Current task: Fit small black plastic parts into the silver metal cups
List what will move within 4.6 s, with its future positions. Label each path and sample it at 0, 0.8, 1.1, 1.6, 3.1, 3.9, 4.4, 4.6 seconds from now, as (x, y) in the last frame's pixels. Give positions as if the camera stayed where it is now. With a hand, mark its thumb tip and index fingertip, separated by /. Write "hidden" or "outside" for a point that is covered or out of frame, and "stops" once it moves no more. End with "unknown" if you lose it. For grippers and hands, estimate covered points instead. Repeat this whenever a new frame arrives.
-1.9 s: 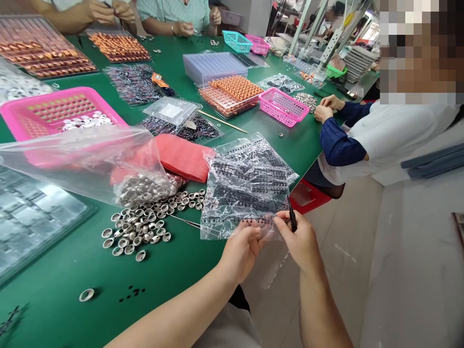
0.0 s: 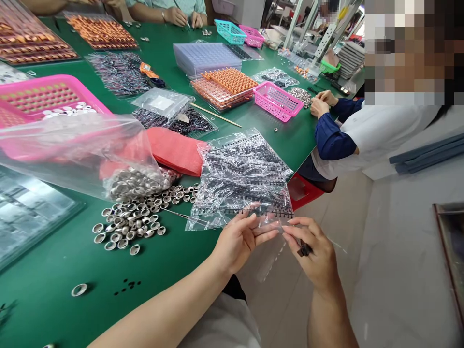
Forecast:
small black cutting tool: (304, 248) (308, 243) (282, 258) (257, 250) (281, 222) (276, 228) (269, 227) (263, 227)
left hand: (260, 215)/(260, 207) (260, 221)/(265, 228) (259, 223)/(267, 230) (257, 224)/(267, 233) (262, 229)/(266, 234) (260, 229)/(263, 234) (258, 231)/(262, 239) (258, 234)/(261, 245)
right hand: (289, 235)/(285, 229) (291, 231)/(291, 222) (271, 240)/(272, 233) (261, 234)/(259, 233) (268, 226)/(269, 232) (259, 232)/(265, 234) (263, 230)/(264, 231) (265, 230)/(265, 234)

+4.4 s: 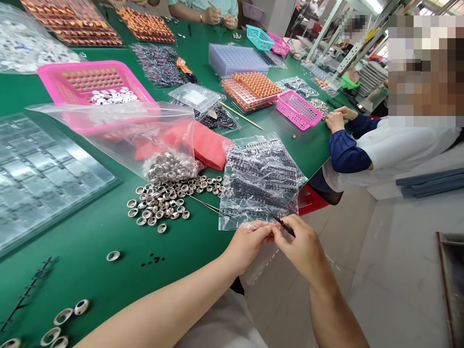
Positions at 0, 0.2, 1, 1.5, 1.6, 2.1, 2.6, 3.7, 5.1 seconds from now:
small black cutting tool: (285, 226) (278, 226) (291, 217) (317, 214) (317, 208) (324, 193) (314, 185) (318, 149) (321, 145)
left hand: (278, 228)/(281, 236) (276, 230)/(279, 241) (277, 232)/(285, 235) (276, 231)/(280, 233) (275, 230)/(279, 232) (272, 221)/(274, 224) (268, 227)/(268, 229) (266, 224)/(264, 229) (266, 210)/(265, 214)
right hand: (278, 228)/(280, 229) (280, 228)/(280, 232) (283, 224)/(285, 230) (311, 214)/(311, 216) (315, 209)/(314, 211) (312, 192)/(316, 191) (319, 199)/(306, 191) (313, 150)/(317, 149) (291, 195)/(293, 204)

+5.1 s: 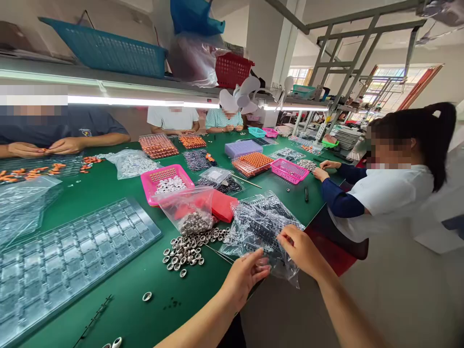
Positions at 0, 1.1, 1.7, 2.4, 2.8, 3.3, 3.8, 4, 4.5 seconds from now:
clear plastic bag of black parts: (260, 235) (249, 210) (245, 208) (259, 206) (264, 220) stops
left hand: (261, 250)/(263, 256) (233, 208)/(232, 205) (221, 204)/(220, 202) (236, 198)/(236, 195) (248, 213)/(245, 208) (251, 231)/(242, 211) (256, 222)/(247, 217) (255, 222)/(248, 218) (253, 224)/(245, 220)
right hand: (281, 236)/(284, 244) (288, 225)/(284, 224) (268, 202)/(271, 210) (298, 206)/(297, 209) (297, 222)/(297, 218) (292, 242)/(276, 227) (282, 252)/(273, 247) (283, 257)/(274, 252) (294, 252)/(283, 240)

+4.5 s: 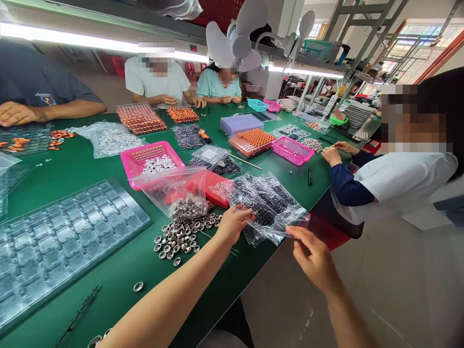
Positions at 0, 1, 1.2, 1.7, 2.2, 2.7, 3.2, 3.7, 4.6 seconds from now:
black plastic sprue of small parts: hidden hidden hidden hidden hidden (268, 217) (267, 216) (272, 216) (263, 238)
left hand: (252, 210)/(244, 206) (259, 217)/(251, 208) (264, 217)/(259, 216) (264, 213)/(257, 216) (262, 214)/(258, 215) (262, 222)/(258, 217) (255, 209)/(253, 211) (242, 201)/(245, 199) (243, 232)/(242, 235)
right hand: (297, 242)/(286, 230) (272, 231)/(271, 228) (274, 229)/(270, 228) (271, 233)/(266, 234) (273, 226)/(273, 222) (270, 221)/(272, 218) (274, 217)/(279, 217) (289, 227)/(294, 225) (278, 255)/(281, 246)

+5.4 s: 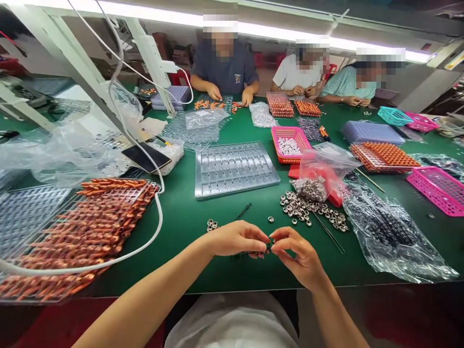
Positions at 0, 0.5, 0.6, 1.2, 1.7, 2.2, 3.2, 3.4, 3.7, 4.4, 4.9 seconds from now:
black plastic sprue of small parts: (261, 250) (283, 238) (285, 238) (286, 238) (284, 238) (283, 239) (279, 242) (279, 242) (283, 241) stops
left hand: (269, 245)/(273, 245) (286, 240)/(283, 238) (288, 241)/(285, 238) (288, 234)/(289, 238) (287, 234)/(286, 241) (286, 234)/(284, 240) (282, 234)/(281, 235) (283, 235)/(282, 236) (285, 236)/(283, 239) (287, 236)/(284, 239) (285, 232)/(281, 235)
right hand: (278, 252)/(272, 253) (289, 240)/(289, 241) (289, 238)/(288, 241) (289, 238)/(289, 241) (287, 237)/(287, 241) (286, 238)/(288, 243) (294, 241)/(288, 239) (293, 241)/(289, 238) (287, 239)/(287, 243) stops

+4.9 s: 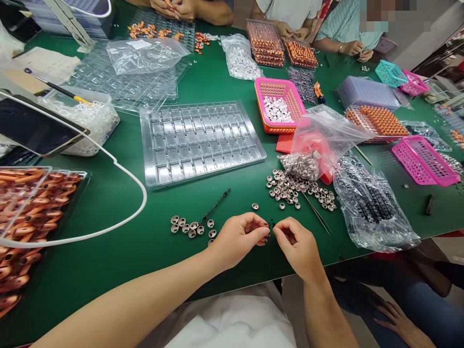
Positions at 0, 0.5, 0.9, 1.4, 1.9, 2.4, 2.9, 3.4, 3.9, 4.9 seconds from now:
black plastic sprue of small parts: (269, 235) (268, 233) (270, 233) (270, 232) (263, 231) (268, 231) (270, 232) (263, 231) (273, 225) (273, 229)
left hand: (274, 230)/(268, 231) (269, 228)/(266, 229) (271, 230)/(269, 231) (273, 229)/(268, 229) (267, 224)/(263, 224) (269, 228)/(267, 228) (273, 226)/(268, 227) (267, 222)/(264, 223) (274, 234)/(271, 226) (276, 232)/(269, 236)

